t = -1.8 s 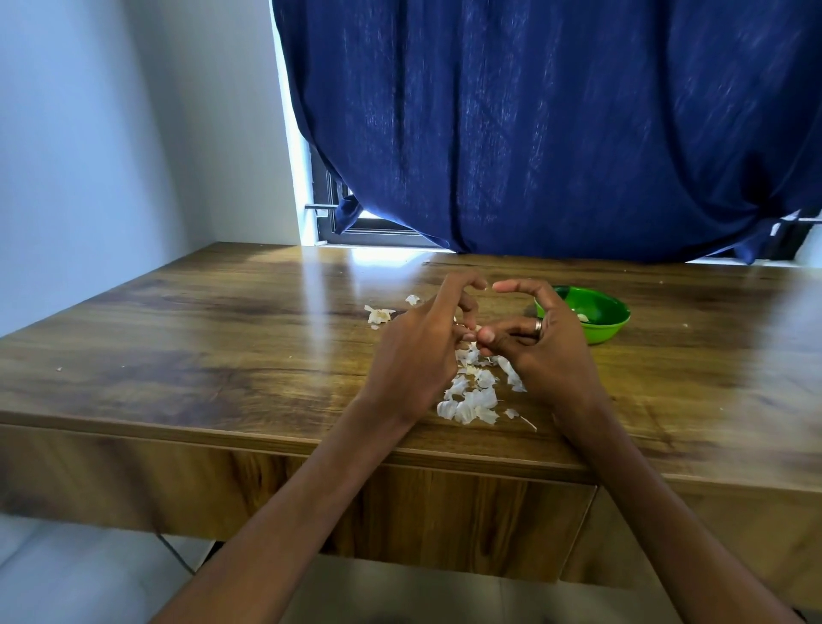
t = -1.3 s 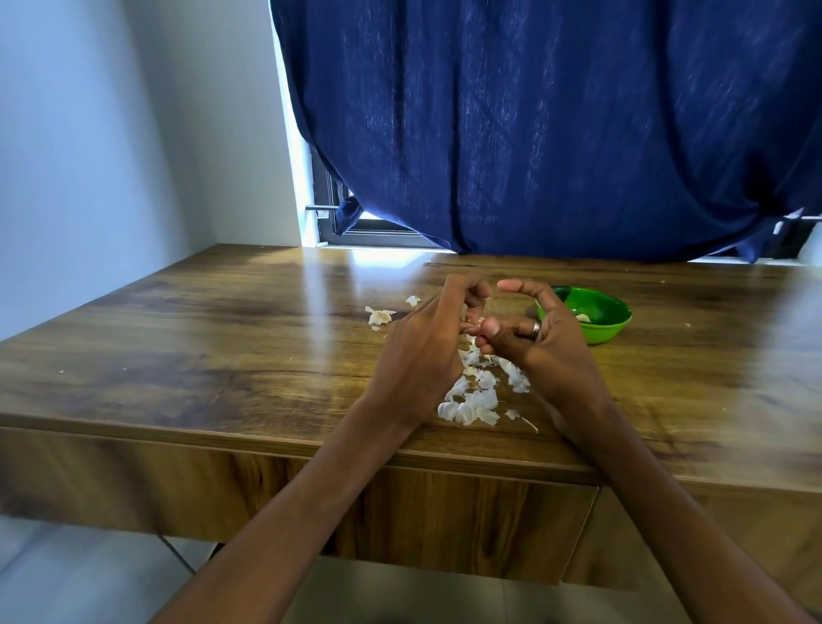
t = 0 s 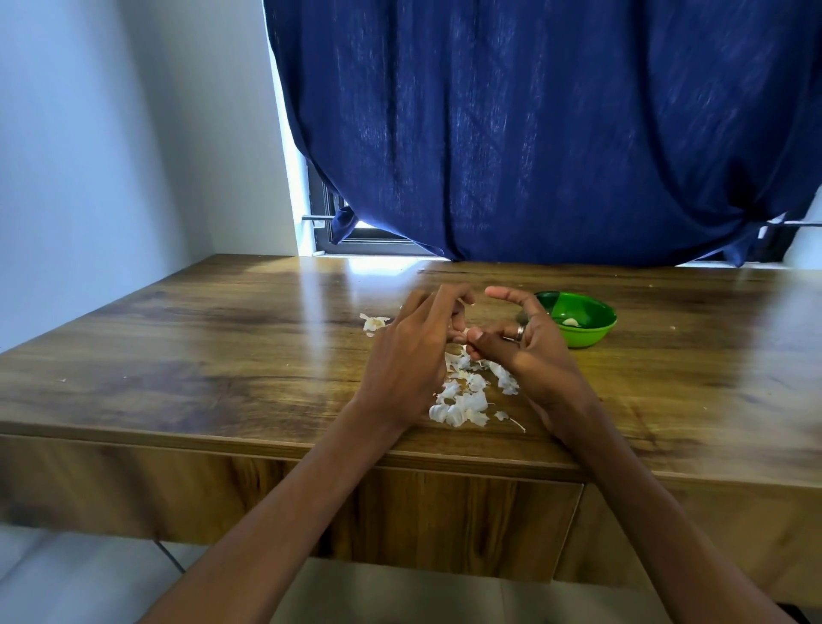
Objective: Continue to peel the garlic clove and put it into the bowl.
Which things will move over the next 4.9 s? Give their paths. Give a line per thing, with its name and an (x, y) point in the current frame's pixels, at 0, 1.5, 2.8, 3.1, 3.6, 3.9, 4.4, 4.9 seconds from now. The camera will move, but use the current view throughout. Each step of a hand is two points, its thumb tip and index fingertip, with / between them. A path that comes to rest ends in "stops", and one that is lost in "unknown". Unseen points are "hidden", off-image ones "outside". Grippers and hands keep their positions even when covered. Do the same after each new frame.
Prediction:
garlic clove: (466, 333) (471, 331) (466, 325) (461, 324) (463, 326) (475, 320) (480, 323) (469, 324)
left hand: (436, 337)/(464, 294) (437, 331)/(468, 292) (464, 326)/(442, 289) (457, 323)/(433, 293) (458, 329)/(439, 303) (446, 321)/(456, 312) (455, 326)/(463, 303) (458, 322)/(456, 313)
right hand: (465, 334)/(486, 290) (474, 330)/(467, 302) (472, 337)/(490, 292) (462, 333)/(489, 281) (460, 338)/(484, 286) (472, 332)/(489, 291) (484, 325)/(481, 305) (473, 330)/(488, 283)

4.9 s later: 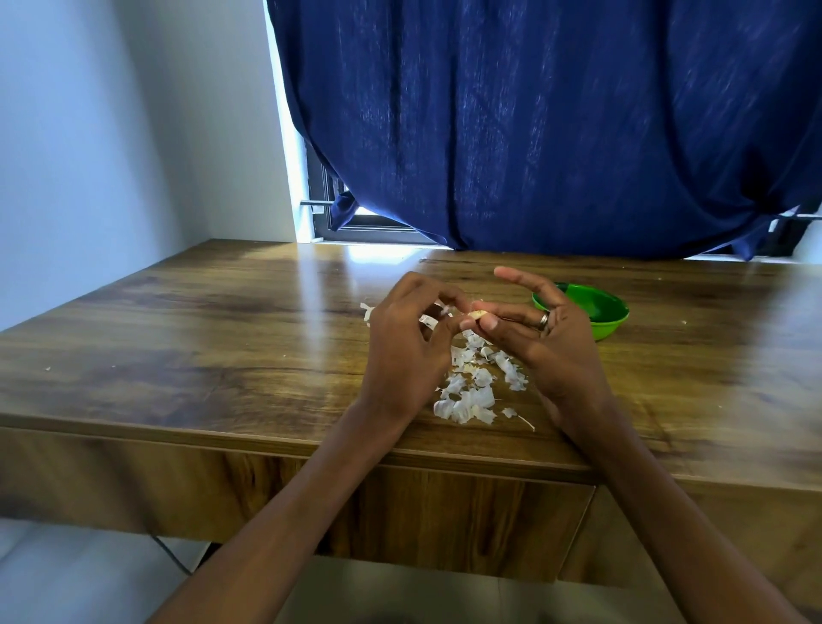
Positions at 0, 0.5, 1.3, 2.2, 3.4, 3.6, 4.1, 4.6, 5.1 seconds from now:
left hand: (466, 313)/(465, 303) (446, 312)/(457, 279) (449, 326)/(469, 299) (442, 307)/(452, 278) (459, 305)/(469, 251) (480, 308)/(474, 264) (471, 303)/(465, 280) (471, 308)/(473, 285) (487, 321)/(456, 275)
right hand: (481, 322)/(498, 273) (480, 318)/(508, 262) (472, 322)/(500, 272) (476, 315)/(508, 257) (490, 312)/(513, 259) (488, 311)/(512, 261) (484, 314)/(506, 264) (483, 320)/(501, 274) (481, 319)/(501, 281)

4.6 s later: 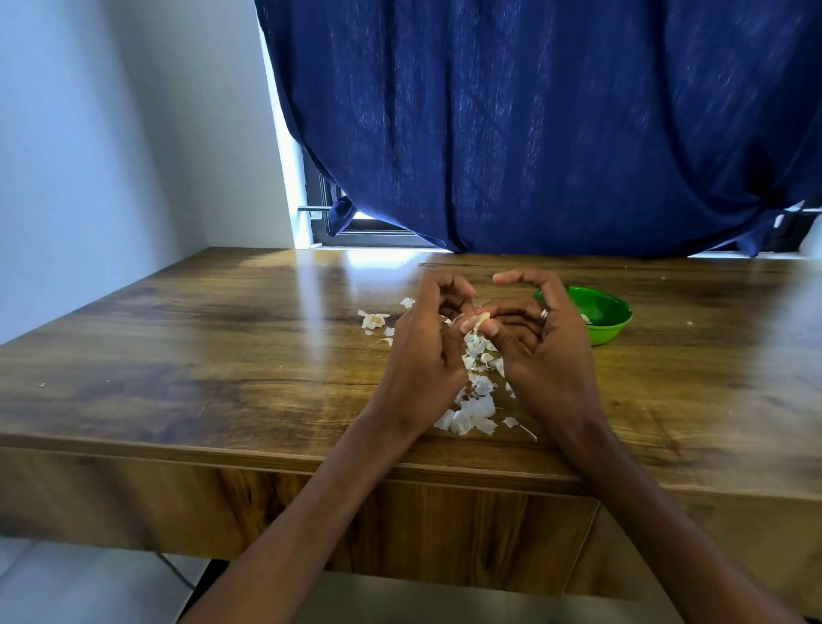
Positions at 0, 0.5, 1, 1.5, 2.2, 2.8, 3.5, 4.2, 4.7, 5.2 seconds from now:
left hand: (468, 314)/(470, 291) (485, 328)/(452, 281) (480, 325)/(460, 294) (474, 322)/(467, 298) (459, 318)/(465, 287) (473, 321)/(454, 280) (474, 322)/(445, 292) (471, 321)/(463, 274) (468, 332)/(465, 308) (477, 321)/(470, 310)
right hand: (481, 326)/(498, 279) (479, 325)/(498, 286) (481, 326)/(498, 292) (478, 321)/(496, 298) (484, 323)/(494, 276) (481, 321)/(498, 274) (486, 315)/(499, 286) (487, 319)/(491, 289) (497, 320)/(506, 280) (484, 327)/(495, 282)

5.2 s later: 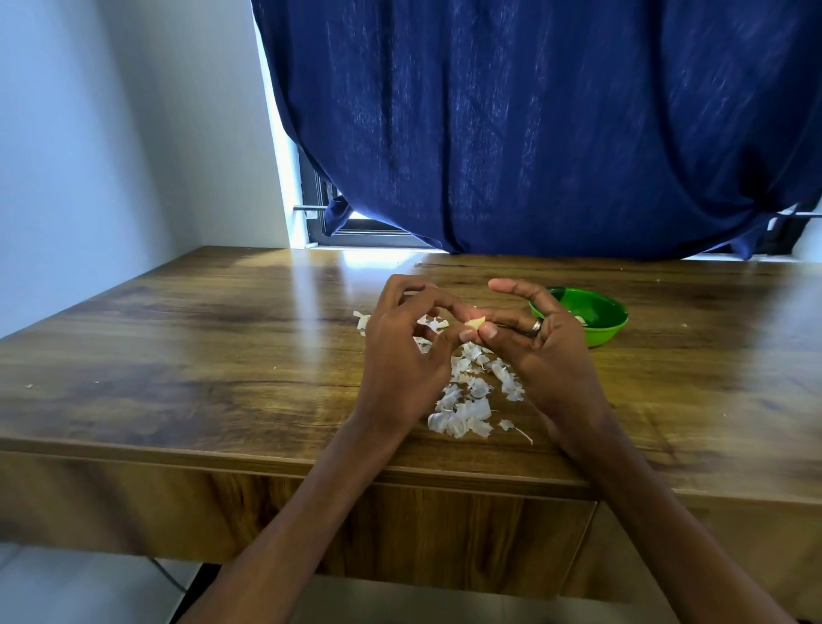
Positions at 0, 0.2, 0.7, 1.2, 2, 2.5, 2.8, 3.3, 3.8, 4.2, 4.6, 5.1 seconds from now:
garlic clove: (475, 323) (475, 325) (473, 336) (470, 321) (460, 315) (471, 313) (491, 305) (563, 296) hidden hidden hidden hidden
small thin garlic clove: hidden hidden hidden hidden hidden hidden hidden hidden hidden (443, 325) (465, 313) (463, 314)
left hand: (473, 323)/(466, 312) (473, 326)/(463, 315) (449, 344)/(459, 297) (448, 322)/(464, 294) (436, 320)/(455, 291) (419, 329)/(440, 300) (416, 340)/(452, 326) (386, 342)/(367, 274) (369, 326)/(398, 312) (367, 291)/(400, 317) (392, 296)/(413, 317) (407, 304)/(419, 301)
right hand: (480, 329)/(491, 283) (475, 331)/(486, 286) (472, 340)/(485, 290) (471, 327)/(492, 284) (464, 323)/(484, 286) (473, 321)/(501, 284) (499, 317)/(528, 279) (572, 300)/(585, 248) (489, 288)/(469, 258) (446, 326)/(429, 297) (471, 312)/(465, 277) (465, 311)/(466, 271)

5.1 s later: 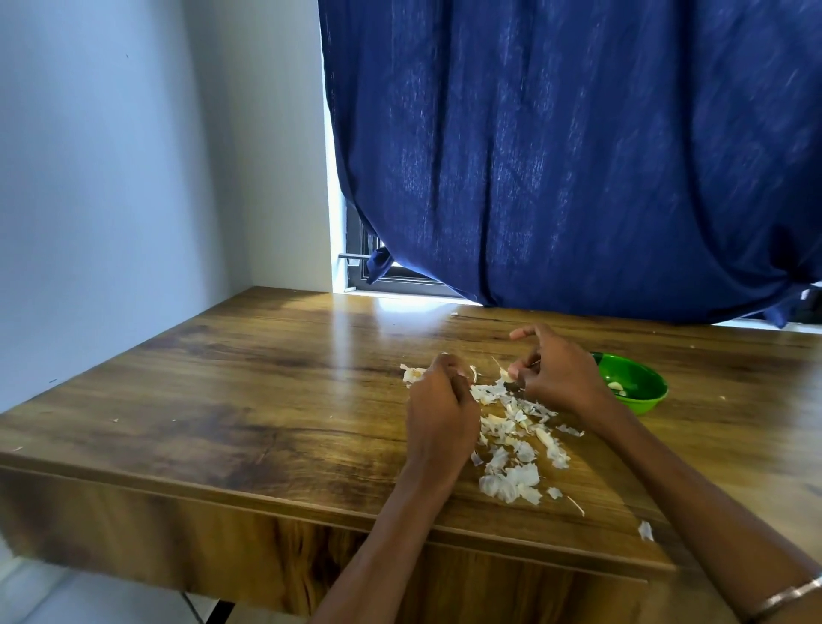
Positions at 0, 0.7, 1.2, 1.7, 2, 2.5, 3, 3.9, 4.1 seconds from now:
small thin garlic clove: (506, 376) (493, 395) (512, 393) (520, 386) (524, 385) (516, 385) (512, 381) (513, 386) (516, 386)
left hand: (458, 367)/(467, 363) (481, 378)/(477, 366) (501, 389)/(497, 382) (524, 388)/(513, 381) (526, 385)/(524, 382) (517, 385)/(527, 386) (511, 379)/(520, 396) (514, 380)/(511, 381) (516, 380)/(500, 372)
right hand: (508, 373)/(509, 335) (490, 419)/(493, 369) (509, 401)/(521, 352) (513, 392)/(543, 346) (520, 390)/(536, 356) (523, 389)/(514, 419) (524, 390)/(508, 414) (527, 388)/(506, 385) (523, 388)/(511, 384)

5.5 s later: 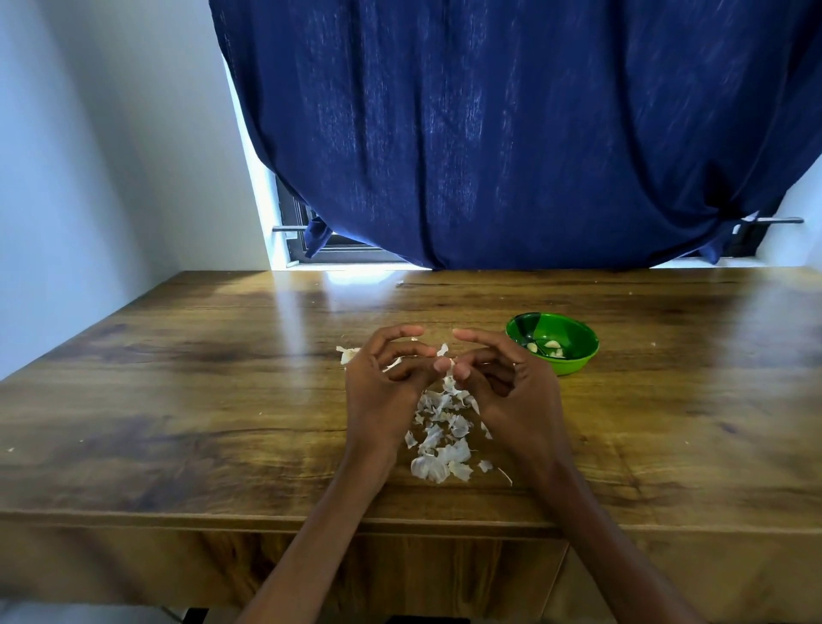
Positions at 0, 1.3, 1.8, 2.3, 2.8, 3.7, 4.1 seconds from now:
left hand: (450, 362)/(423, 331) (454, 382)/(424, 321) (450, 384)/(414, 327) (444, 372)/(403, 312) (451, 371)/(400, 310) (450, 371)/(397, 321) (434, 354)/(421, 332)
right hand: (456, 368)/(457, 333) (452, 386)/(469, 321) (453, 387)/(471, 314) (450, 373)/(492, 303) (447, 378)/(488, 305) (443, 379)/(494, 297) (447, 375)/(505, 297)

